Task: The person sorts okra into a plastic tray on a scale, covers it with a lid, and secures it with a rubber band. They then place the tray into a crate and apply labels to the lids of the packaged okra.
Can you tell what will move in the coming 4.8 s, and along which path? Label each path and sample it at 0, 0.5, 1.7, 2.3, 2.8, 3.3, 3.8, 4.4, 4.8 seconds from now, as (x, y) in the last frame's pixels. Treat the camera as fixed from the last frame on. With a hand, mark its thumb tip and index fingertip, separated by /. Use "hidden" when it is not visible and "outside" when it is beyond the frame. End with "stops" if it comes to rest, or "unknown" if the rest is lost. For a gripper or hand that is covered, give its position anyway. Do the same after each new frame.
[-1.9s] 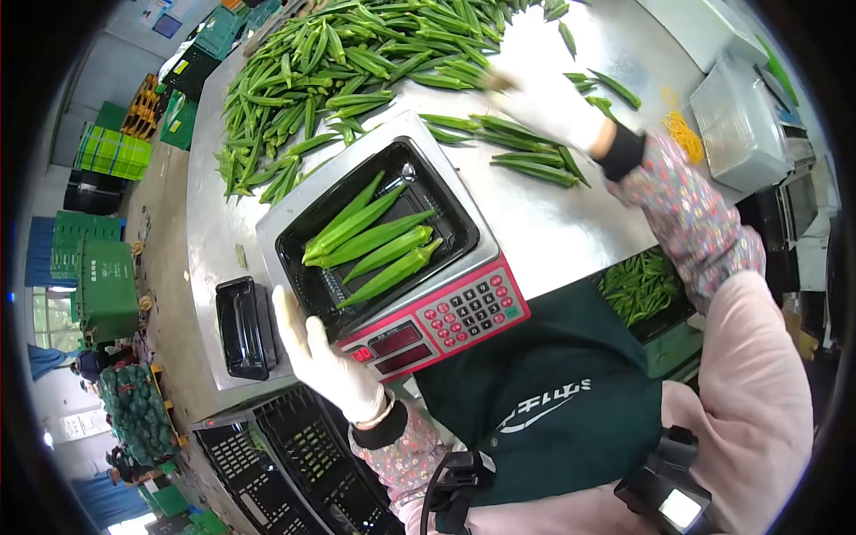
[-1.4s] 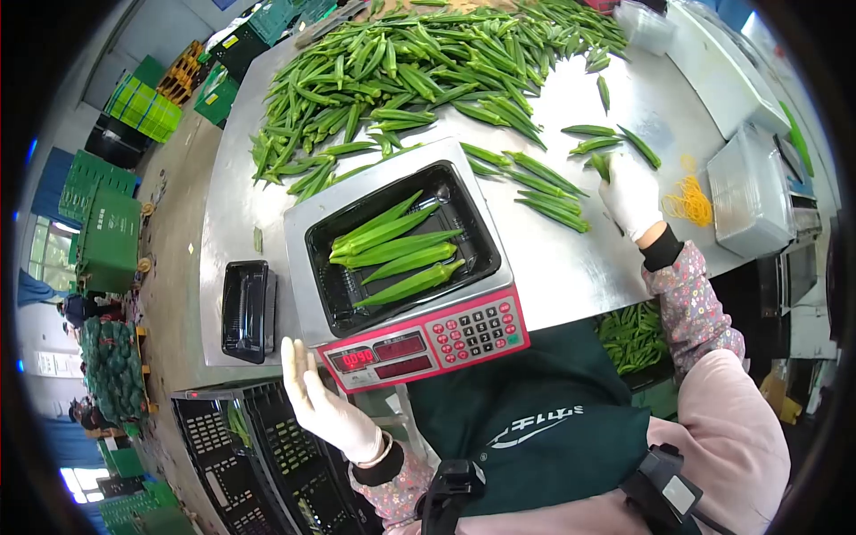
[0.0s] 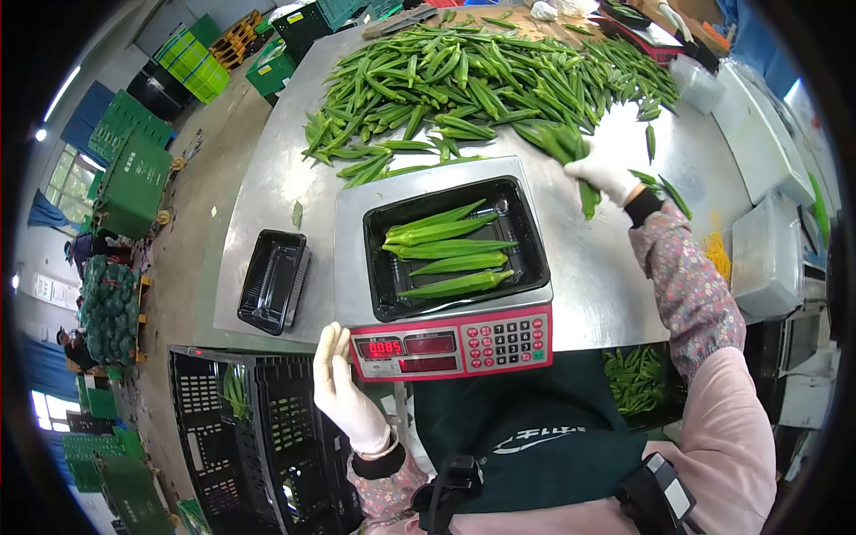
small bunch of okra: hidden hidden (651, 237) (646, 225) (439, 241) (458, 221) (458, 221) hidden hidden
bunch of okra: (568, 154) (416, 253) (458, 258) stops
long okra pod: hidden hidden hidden hidden hidden hidden (428, 261) (361, 299) (447, 328)
left hand: (333, 355)/(328, 327) (383, 317)/(331, 266) (311, 384)/(298, 351) (431, 364)/(415, 323) (447, 283)/(415, 217) (428, 226)/(434, 179) (401, 282)/(397, 258) (319, 342)/(313, 325) (381, 367)/(375, 350)
right hand: (561, 171)/(567, 155) (458, 287)/(432, 228) (656, 269)/(662, 257) (665, 268)/(667, 251) (566, 344)/(569, 320) (598, 299)/(594, 282) (562, 265)/(554, 248) (463, 285)/(453, 268) (480, 313)/(460, 290)

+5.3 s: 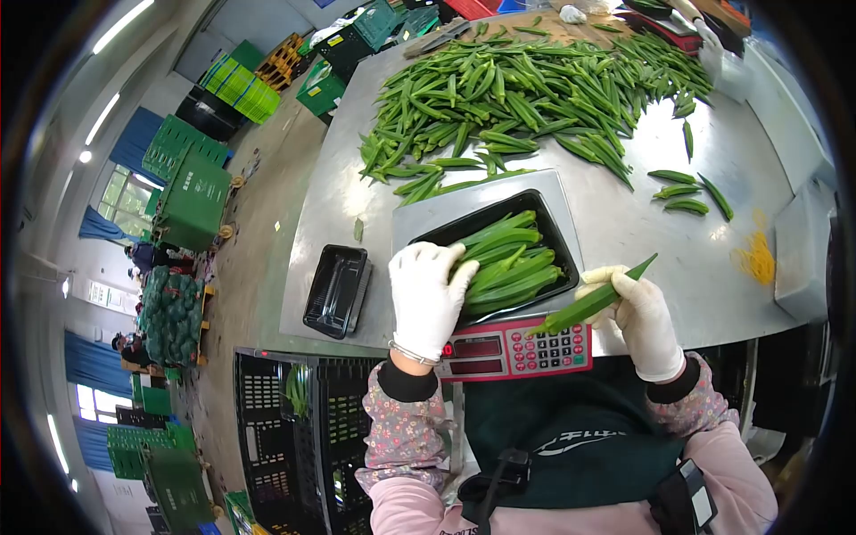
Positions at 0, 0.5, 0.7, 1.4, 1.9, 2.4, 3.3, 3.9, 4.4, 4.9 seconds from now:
long okra pod: (595, 300) (609, 293) (613, 290) (615, 292) (611, 302) (657, 346) hidden hidden hidden hidden
okra pod: (498, 242) (483, 248) (478, 252) (464, 271) (429, 300) (644, 344) hidden hidden hidden hidden
bunch of short okra: (678, 191) (678, 191) (678, 191) (678, 191) (678, 191) (678, 191) (678, 191) (689, 206) (563, 209) (490, 246)
left hand: (465, 266)/(456, 250) (453, 273)/(448, 254) (439, 278)/(419, 220) (418, 298)/(407, 257) (402, 336)/(388, 320) (597, 389)/(598, 369) (510, 316)/(511, 291) (457, 331)/(461, 310) (438, 353)/(442, 335) (385, 388)/(383, 371)
right hand: (622, 271)/(587, 277) (633, 268)/(605, 273) (636, 268)/(608, 272) (641, 268)/(614, 272) (634, 279)/(607, 280) (656, 332)/(647, 335) (706, 238)/(708, 226) (693, 195)/(675, 203) (574, 224)/(562, 198) (638, 196)/(632, 170)

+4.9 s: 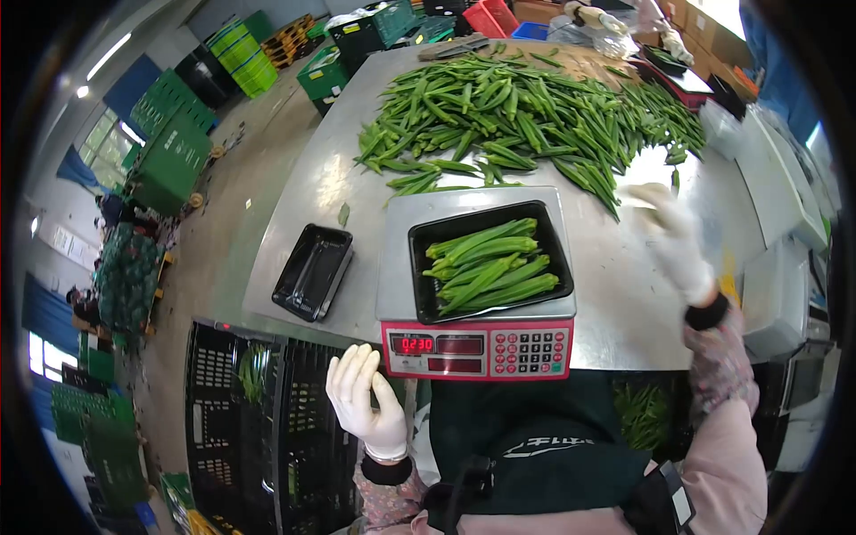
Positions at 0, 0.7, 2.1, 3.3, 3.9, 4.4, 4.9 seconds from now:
black plastic tray: (490, 262) (490, 262) (490, 262) (476, 263) (481, 274) (474, 300) (498, 321)
clear plastic lid: hidden (768, 311) (555, 288) (476, 260) (472, 278) (456, 297) (483, 318)
left hand: (372, 371)/(373, 353) (373, 371)/(372, 356) (531, 361)/(489, 298) (403, 280)/(386, 251) (417, 253)/(424, 247) (471, 310)/(475, 294) (492, 348)/(499, 315)
right hand: (639, 219)/(636, 196) (785, 279)/(784, 289) (624, 352)/(640, 342) (534, 251)/(536, 208) (538, 263)/(531, 209) (653, 266)/(655, 259) (732, 280)/(733, 279)

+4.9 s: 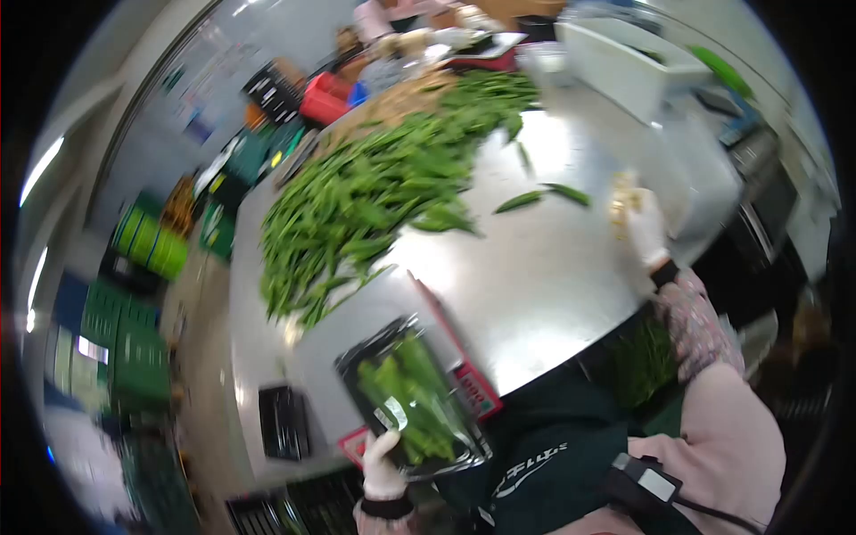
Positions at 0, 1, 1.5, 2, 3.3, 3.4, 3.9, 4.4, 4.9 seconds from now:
black plastic tray: (412, 399) (419, 471) (389, 447) (320, 457) outside stops
clear plastic lid: (412, 396) (430, 453) (397, 432) (325, 445) outside stops
yellow rubber band: (619, 207) (398, 420) (375, 451) (305, 470) hidden hidden hidden hidden hidden
black plastic tray: (284, 421) (284, 421) (284, 421) (284, 421) (284, 421) (284, 421) (282, 422) (254, 413) (296, 373)
large bunch of okra: hidden hidden hidden hidden hidden hidden hidden (424, 216) (421, 198)
left hand: (394, 433)/(394, 402) (399, 494)/(396, 427) (358, 476)/(357, 438) (298, 514)/(301, 486) outside (266, 510)/(245, 498) (294, 432)/(294, 433) (270, 429)/(264, 429) (312, 418)/(303, 413)
right hand: (621, 202)/(623, 200) (431, 424)/(390, 401) (403, 388)/(382, 357) (316, 444)/(305, 424) (383, 410)/(377, 407) (389, 408)/(383, 405) (458, 319)/(453, 321) (437, 239)/(428, 196) (419, 208)/(409, 156)

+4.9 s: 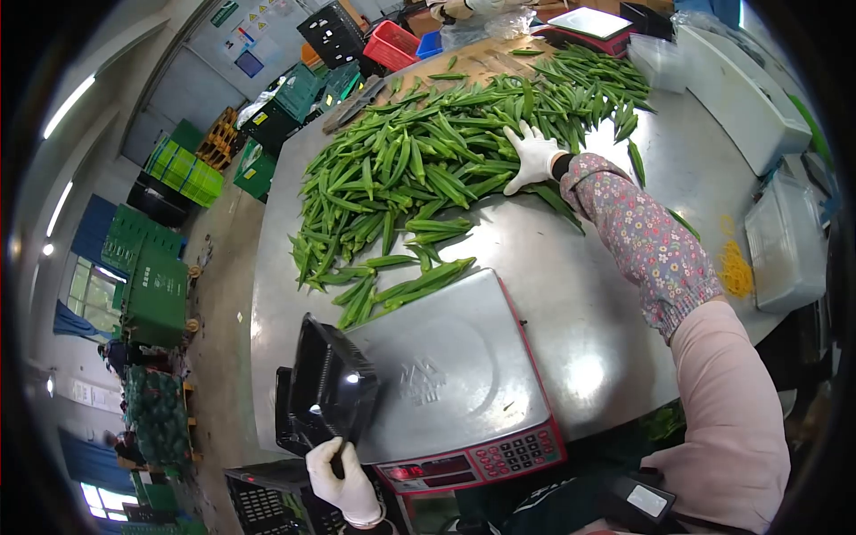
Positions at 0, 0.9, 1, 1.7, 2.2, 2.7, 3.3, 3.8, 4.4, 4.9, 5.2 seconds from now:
black plastic tray: (332, 385) (417, 378) (420, 377) (416, 383) (416, 383) (433, 387) (432, 396) stops
large bunch of okra: (515, 181) (538, 257) (554, 257) (540, 238) (549, 221) (442, 321) (433, 415) stops
bunch of okra: hidden hidden hidden (609, 292) (609, 292) (609, 292) (609, 292) (609, 292) (597, 238) (415, 398) (429, 386)
left hand: (348, 446)/(339, 444) (427, 444)/(422, 439) (433, 448)/(422, 439) (410, 461)/(406, 450) (379, 463)/(373, 448) (386, 437)/(346, 388) (377, 454)/(343, 426) (401, 445)/(366, 412) (358, 466)/(336, 443) (349, 482)/(327, 462) (329, 496)/(311, 477)
right hand: (512, 194)/(509, 126) (565, 295)/(543, 238) (584, 292)/(570, 230) (545, 269)/(543, 189) (561, 247)/(551, 193) (490, 352)/(403, 302) (485, 373)/(453, 340) (548, 360)/(538, 316) (607, 270)/(603, 237) (427, 433)/(398, 399) (470, 327)/(471, 289)

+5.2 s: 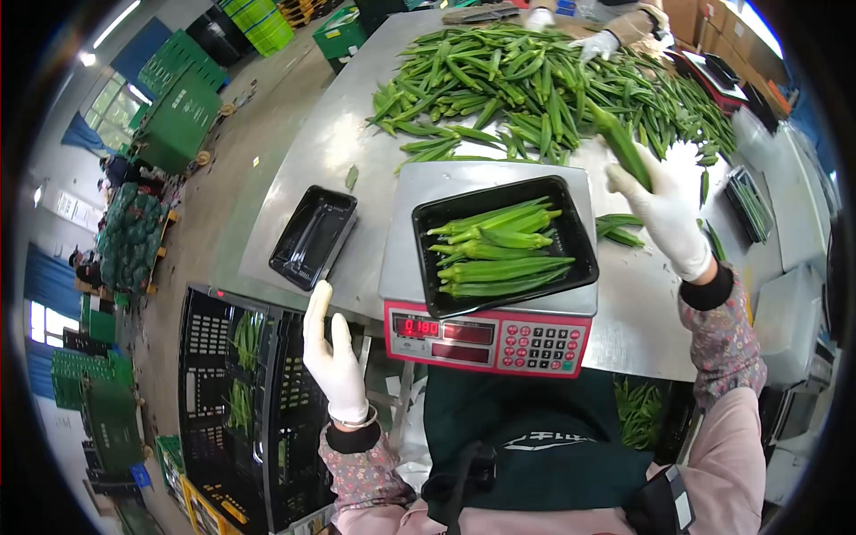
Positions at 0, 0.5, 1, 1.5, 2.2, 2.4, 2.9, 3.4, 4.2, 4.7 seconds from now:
okra pod: (618, 140) (514, 165) (552, 152) (491, 197) stops
slender okra pod: (623, 238) hidden hidden hidden (628, 245) (632, 255) (632, 249) (639, 266) stops
okra pod: (619, 219) (619, 219) (619, 219) (619, 219) (619, 219) (619, 219) (622, 219) (627, 205) (537, 275) (508, 284)
left hand: (335, 318)/(325, 286) (480, 323)/(483, 275) (484, 292)/(460, 234) (362, 315)/(344, 280) (338, 344)/(325, 315) (350, 338)/(340, 310) (367, 331)/(359, 299) (377, 322)/(372, 290) (377, 329)/(373, 299) (361, 340)/(354, 315)
right hand: (606, 173)/(606, 155) (518, 200)/(516, 165) (549, 182)/(545, 154) (564, 185)/(558, 155) (652, 266)/(651, 265) (664, 270)/(659, 284) (638, 240)/(637, 233) (642, 221)/(646, 213) (591, 290)/(589, 262) (793, 278)/(805, 265)

